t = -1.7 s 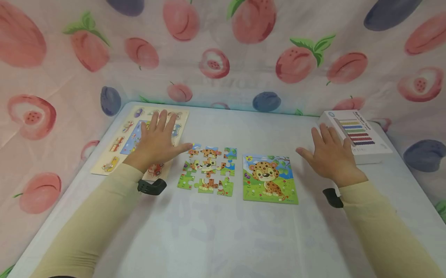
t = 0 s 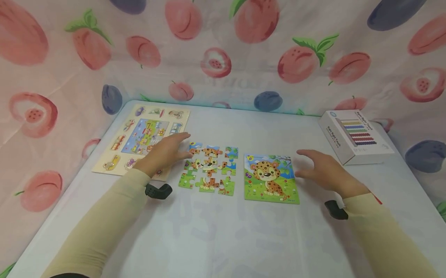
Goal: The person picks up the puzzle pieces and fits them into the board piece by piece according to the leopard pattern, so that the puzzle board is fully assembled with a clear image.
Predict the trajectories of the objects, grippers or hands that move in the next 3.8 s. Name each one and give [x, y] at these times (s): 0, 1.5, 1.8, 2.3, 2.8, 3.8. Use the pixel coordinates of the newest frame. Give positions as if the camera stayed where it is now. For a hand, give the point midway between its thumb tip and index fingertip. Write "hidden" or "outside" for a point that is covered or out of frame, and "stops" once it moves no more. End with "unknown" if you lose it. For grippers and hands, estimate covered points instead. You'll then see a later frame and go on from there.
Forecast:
jigsaw corner piece with sun and sky: [197, 150] [197, 149] [197, 149] [197, 148] [196, 148] [220, 151]
left hand: [192, 145] [196, 148] [196, 149] [196, 148] [196, 147] [222, 152]
right hand: [295, 163] [289, 174] stops

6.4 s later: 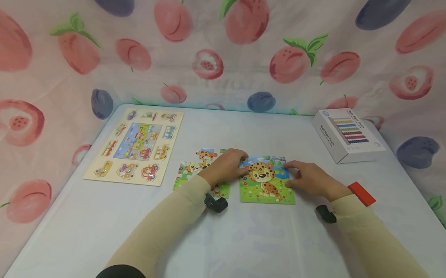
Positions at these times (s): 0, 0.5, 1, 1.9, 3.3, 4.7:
left hand: [250, 164] [251, 163] [250, 163] [244, 159] [207, 151] [207, 152]

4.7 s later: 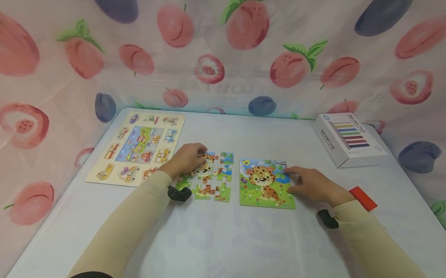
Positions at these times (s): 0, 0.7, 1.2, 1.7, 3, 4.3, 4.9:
jigsaw piece with leopard forehead: [210, 158] [210, 153] [221, 156] [234, 160] [254, 167] [265, 167] [267, 167]
left hand: [208, 155] [209, 151] [220, 153] [233, 157] [252, 164] [262, 164] [265, 165]

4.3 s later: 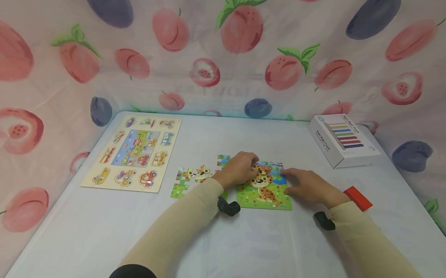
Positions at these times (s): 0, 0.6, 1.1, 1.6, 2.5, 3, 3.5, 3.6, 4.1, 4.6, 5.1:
left hand: [258, 165] [261, 167] [260, 167] [260, 168] [259, 167] [259, 168] [258, 165] [257, 163] [242, 155] [227, 154] [223, 158]

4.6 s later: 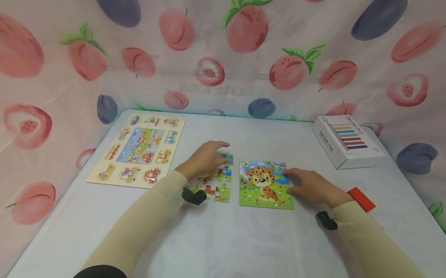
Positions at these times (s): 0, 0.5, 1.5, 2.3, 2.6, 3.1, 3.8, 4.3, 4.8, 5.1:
jigsaw corner piece with blue-green trees: [229, 159] [229, 159] [228, 159] [227, 159] [228, 159] [228, 158] [238, 159] [254, 162] [265, 165] [269, 167]

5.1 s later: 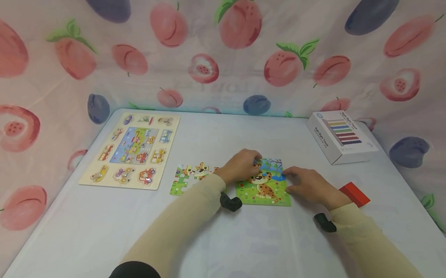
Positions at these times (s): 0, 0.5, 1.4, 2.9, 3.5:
jigsaw corner piece with blue-green trees: [266, 164] [271, 165] [275, 165] stops
left hand: [262, 163] [267, 164] [272, 164] stops

